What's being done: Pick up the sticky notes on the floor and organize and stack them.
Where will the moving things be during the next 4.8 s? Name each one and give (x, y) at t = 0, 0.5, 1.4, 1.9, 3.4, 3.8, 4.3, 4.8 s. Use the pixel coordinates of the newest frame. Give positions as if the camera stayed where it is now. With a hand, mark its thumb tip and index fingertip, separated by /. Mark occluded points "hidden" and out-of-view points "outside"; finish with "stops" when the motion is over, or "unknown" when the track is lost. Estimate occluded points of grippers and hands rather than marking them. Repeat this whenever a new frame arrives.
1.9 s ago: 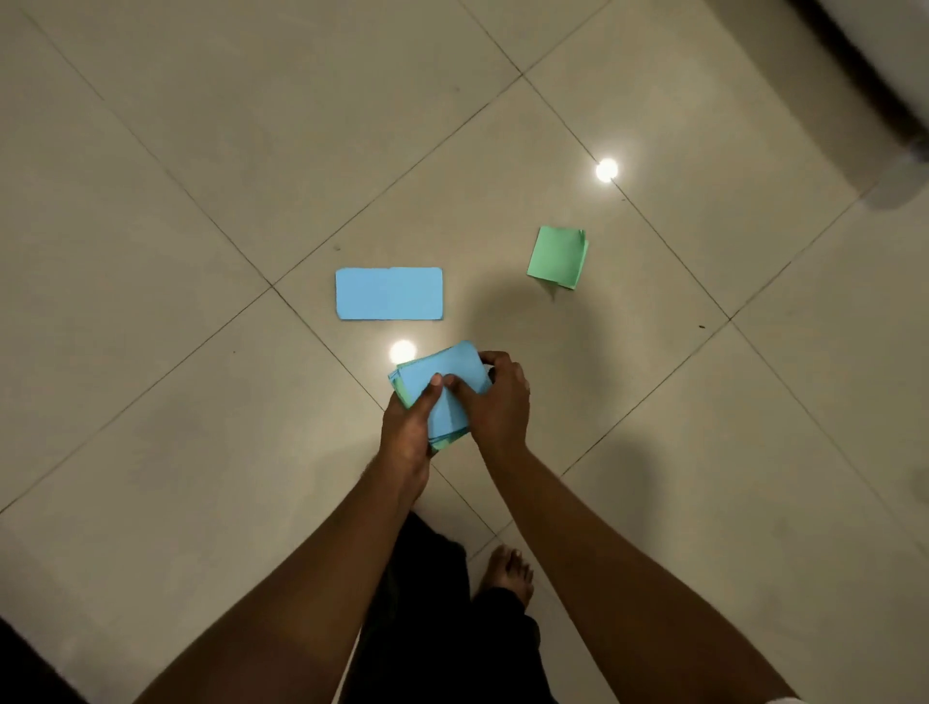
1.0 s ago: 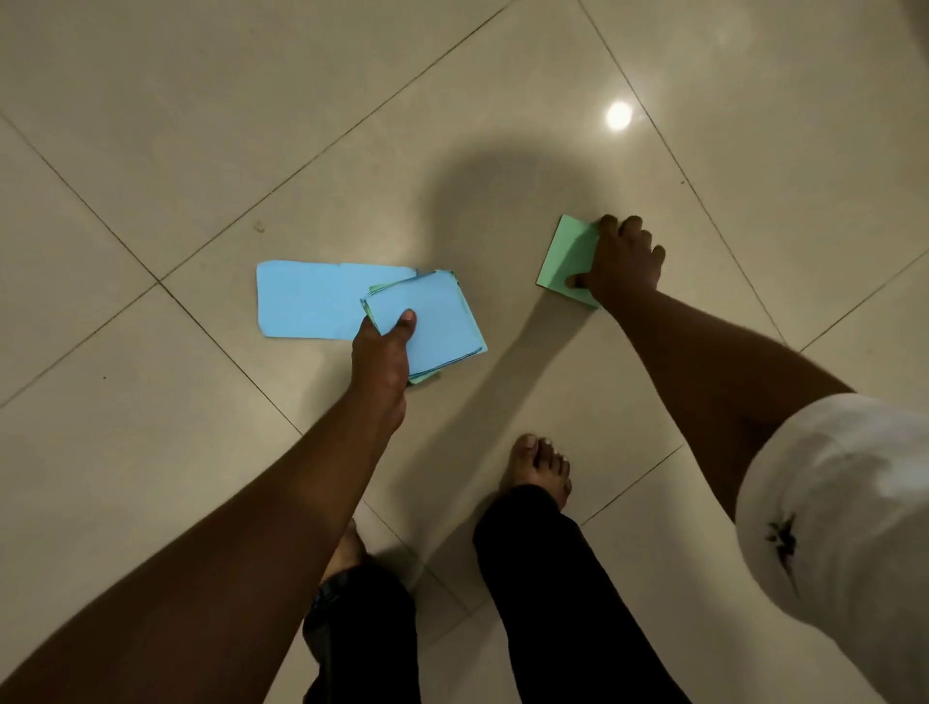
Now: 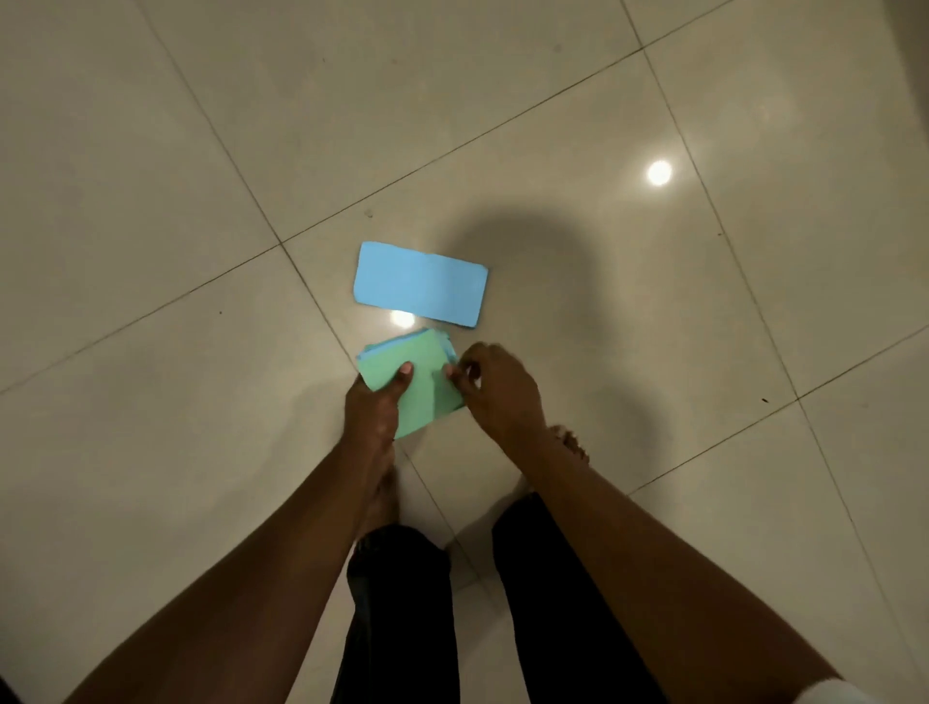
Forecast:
blue sticky note: (420, 284) (406, 287) (445, 368) hidden hidden hidden hidden hidden
green sticky note: (415, 380) (364, 397) (348, 456) hidden hidden hidden hidden hidden
left hand: (414, 363)/(403, 357) (352, 385)/(345, 381) (335, 442)/(330, 429) unknown
right hand: (451, 362)/(465, 366) (434, 313)/(443, 258) (480, 396)/(480, 346) unknown

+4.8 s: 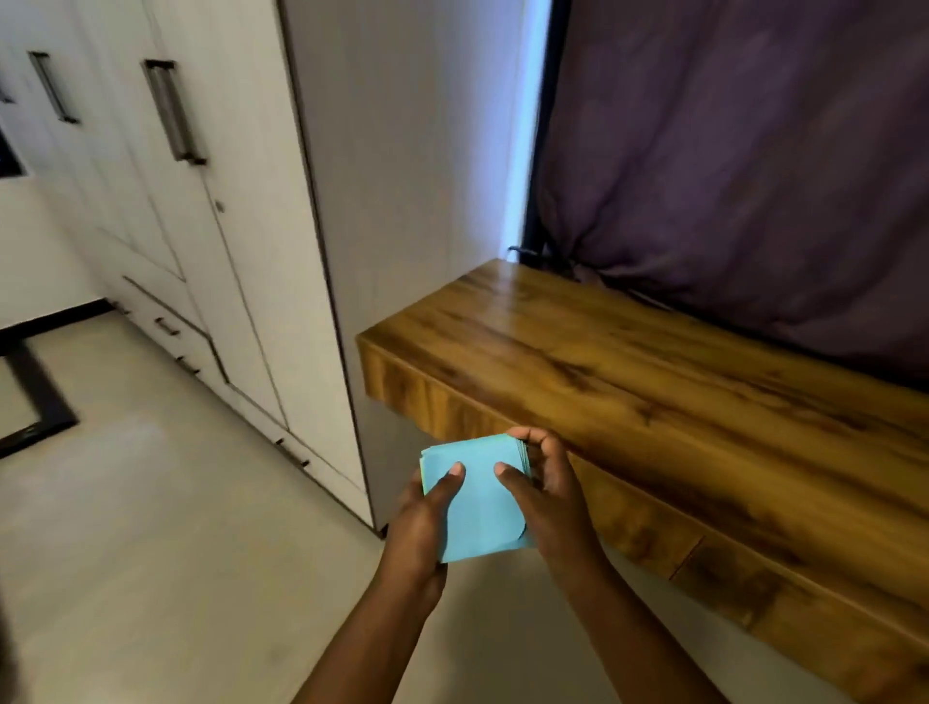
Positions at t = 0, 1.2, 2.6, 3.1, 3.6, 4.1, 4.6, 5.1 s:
blue sticky note: (478, 498) (619, 332) (610, 350) stops
green sticky note: hidden (551, 338) (672, 365) (672, 367) stops
blue sticky note: hidden hidden (602, 360) (674, 361) (766, 361) (753, 403) stops
green sticky note: hidden hidden hidden (635, 362) (682, 374) (714, 401) (880, 423) (867, 452)
blue sticky note: hidden hidden hidden (615, 361) (647, 348) (672, 377) (733, 426) (712, 422)
left hand: (463, 466)/(462, 460) (546, 302)/(545, 307) (593, 329)/(593, 333) (626, 340)/(630, 340) (665, 343)/(657, 347) (696, 374)/(689, 380) (732, 397)/(714, 401) (706, 396)/(697, 399)
right hand: (488, 464)/(510, 433) (635, 319)/(634, 327) (644, 341)/(650, 347) (687, 354)/(683, 355) (782, 355)/(780, 357) (729, 385)/(737, 393) (897, 421)/(905, 427) (738, 409)/(753, 412)

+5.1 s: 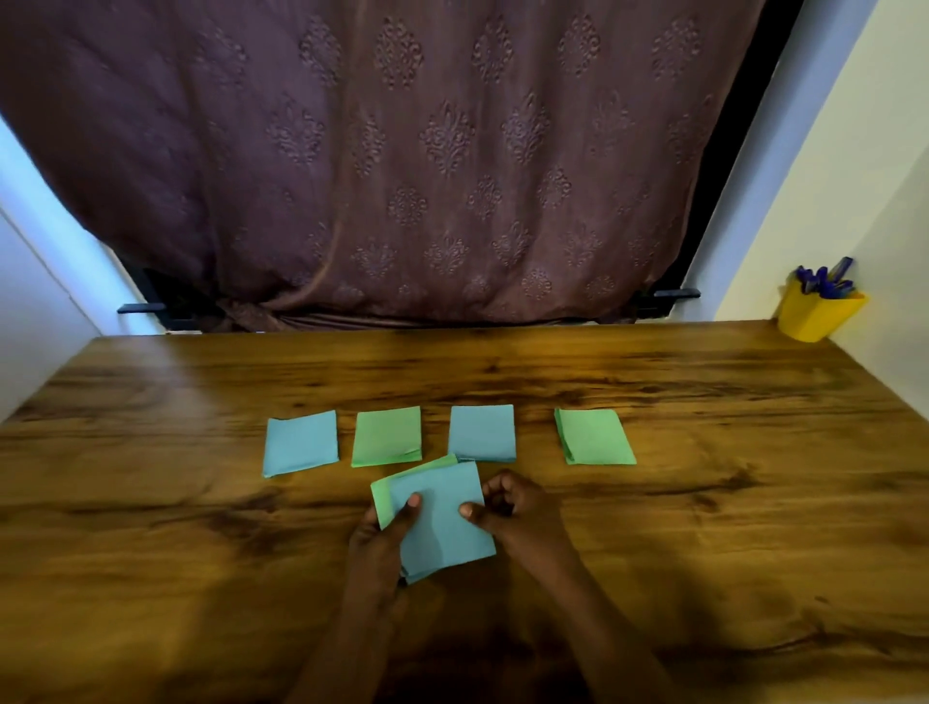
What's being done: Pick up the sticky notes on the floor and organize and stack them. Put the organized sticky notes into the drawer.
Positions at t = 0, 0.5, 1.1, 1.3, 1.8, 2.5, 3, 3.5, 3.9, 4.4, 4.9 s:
blue sticky note: (441, 518) (303, 549) (299, 561) (297, 565) (294, 576) stops
green sticky note: (386, 494) (156, 582) (275, 600) (378, 546) (422, 550) stops
blue sticky note: hidden (210, 555) (221, 575) (280, 591) (372, 606) (565, 540) stops
wooden desk drawer: hidden outside outside outside outside outside outside outside (258, 681) outside (259, 695)
left hand: (420, 492)/(414, 493) (95, 574)/(114, 571) (208, 569)/(240, 558) (223, 569)/(231, 571) (329, 581)/(333, 576) (426, 666)/(425, 639) outside outside outside outside outside
right hand: (457, 504)/(475, 498) (306, 534)/(334, 524) (287, 592)/(296, 604) (397, 547)/(403, 560) (398, 610)/(411, 596) (600, 570)/(634, 545) outside outside outside outside outside

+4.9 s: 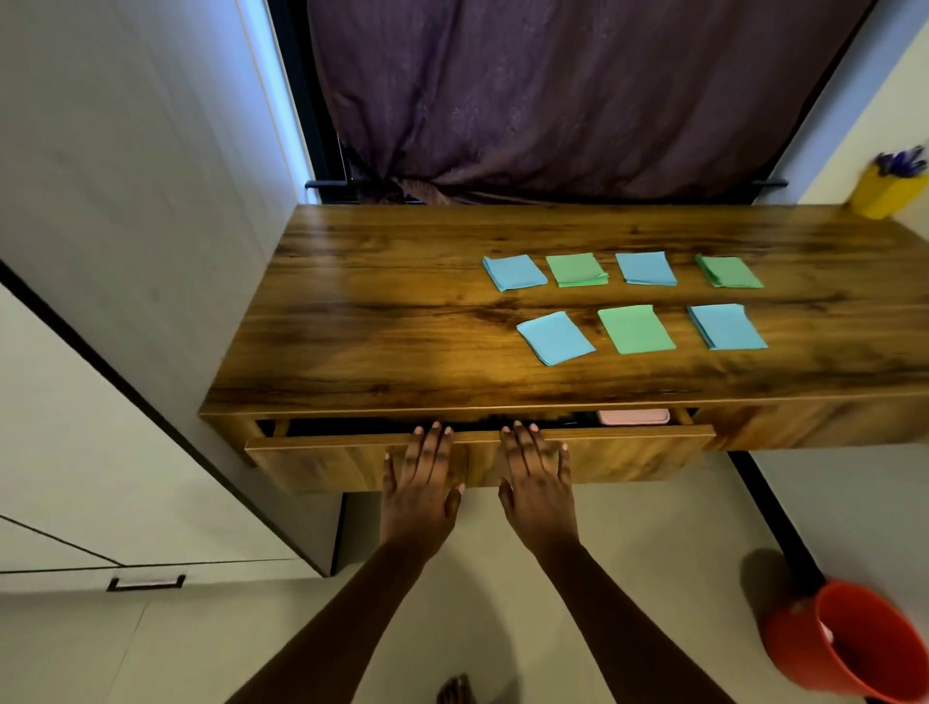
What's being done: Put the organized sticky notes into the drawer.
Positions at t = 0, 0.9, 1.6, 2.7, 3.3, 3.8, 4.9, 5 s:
blue sticky note: (515, 271) (515, 271) (515, 271) (516, 271) (531, 285) (546, 303) (614, 307) (619, 317)
green sticky note: (578, 270) (578, 270) (578, 270) (578, 270) (578, 270) (573, 269) (646, 299) (645, 300)
wooden desk drawer: (482, 453) (491, 518) (472, 461) stops
left hand: (459, 481)/(442, 435) (490, 653)/(445, 578) (464, 528)/(457, 515) (459, 310)/(450, 294) (518, 269)/(520, 275) (523, 286)/(523, 291) (621, 283)/(628, 286) (621, 288)/(625, 289)
right hand: (501, 491)/(510, 436) (519, 644)/(530, 573) (533, 540)/(524, 513) (510, 281)/(516, 245) (532, 250)/(525, 250) (572, 283)/(573, 248) (627, 269)/(619, 266) (632, 264)/(625, 261)

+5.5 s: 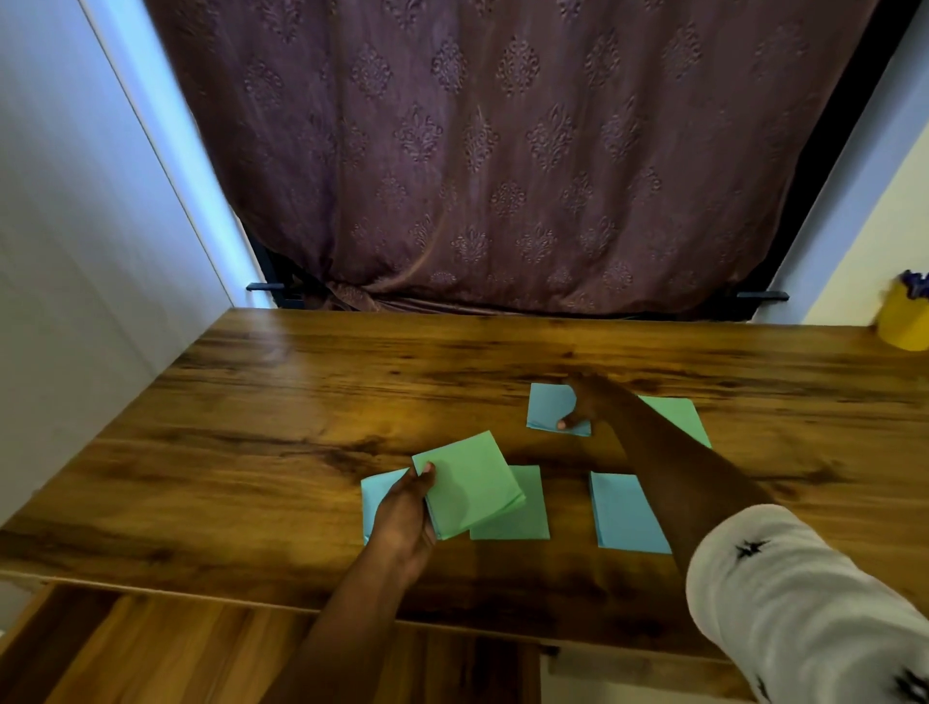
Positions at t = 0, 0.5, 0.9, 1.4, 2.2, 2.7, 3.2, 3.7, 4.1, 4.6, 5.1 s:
green sticky note: (470, 482) (437, 481) (347, 490) (249, 543) hidden hidden hidden hidden hidden hidden hidden
blue sticky note: (555, 408) (552, 403) (398, 458) (255, 492) (234, 492) (252, 511) (253, 491) (248, 490) (207, 492) (81, 665) (153, 606)
left hand: (434, 467)/(450, 461) (400, 466)/(416, 461) (331, 453)/(360, 458) (227, 464)/(260, 467) (195, 494)/(209, 477) (205, 514)/(219, 502) (202, 506)/(221, 493) (198, 508)/(217, 497) (158, 509)/(180, 504) (1, 688)/(19, 666) outside
right hand: (554, 430)/(566, 375) (558, 383)/(556, 378) (392, 416)/(387, 409) (249, 442)/(257, 417) (263, 495)/(284, 482) (271, 515)/(290, 496) (267, 506)/(289, 493) (264, 502)/(287, 493) (223, 513)/(232, 510) (99, 703)/(117, 687) (161, 627)/(198, 604)

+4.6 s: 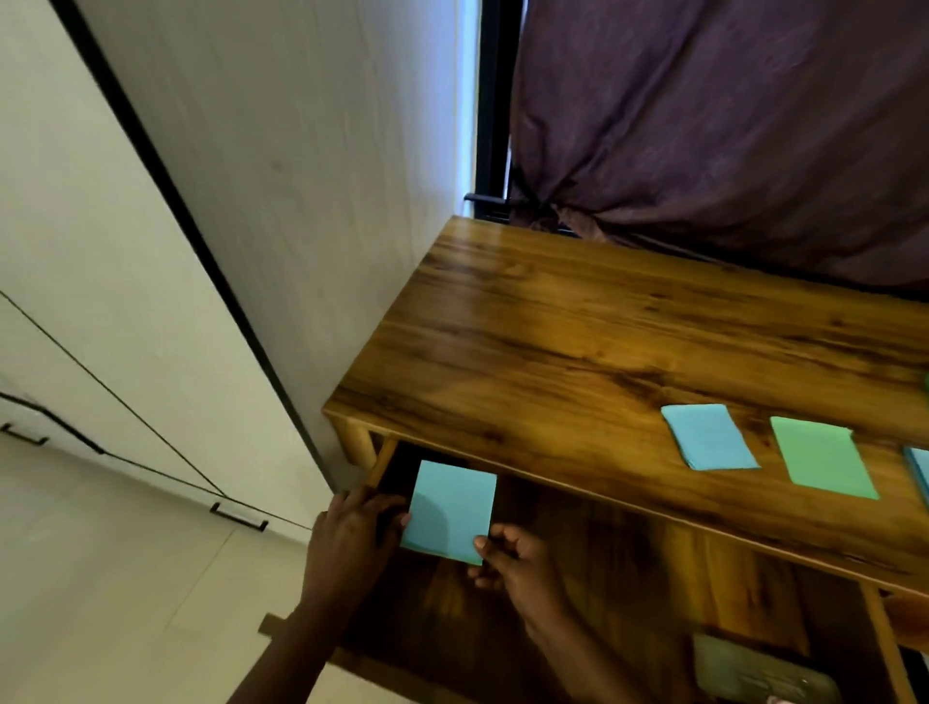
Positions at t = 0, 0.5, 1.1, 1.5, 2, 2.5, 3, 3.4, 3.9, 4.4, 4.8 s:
blue sticky note: (450, 511) (438, 476) stops
blue sticky note: (710, 437) (710, 437) (710, 437) (710, 437) (710, 437) (707, 437) (706, 450) (761, 495) (749, 491) (752, 498) (756, 494)
green sticky note: (823, 457) (823, 457) (823, 457) (823, 457) (823, 457) (823, 457) (823, 457) (823, 457) (813, 452) (813, 480) (807, 526)
left hand: (405, 515)/(399, 500) (393, 523)/(356, 470) (382, 516)/(356, 470) (394, 522)/(373, 470) (647, 474)/(631, 452) (654, 469)/(639, 442) (666, 467)/(642, 431) (763, 481)/(752, 454) (738, 478)/(733, 461) (732, 477)/(725, 466) (720, 463)/(738, 465)
right hand: (476, 545)/(476, 535) (455, 495)/(471, 483) (450, 487)/(470, 467) (467, 490)/(485, 471) (731, 453)/(735, 439) (701, 456)/(752, 430) (712, 476)/(734, 432) (778, 487)/(771, 469) (821, 470)/(823, 405) (826, 457)/(811, 437) (784, 467)/(759, 451)

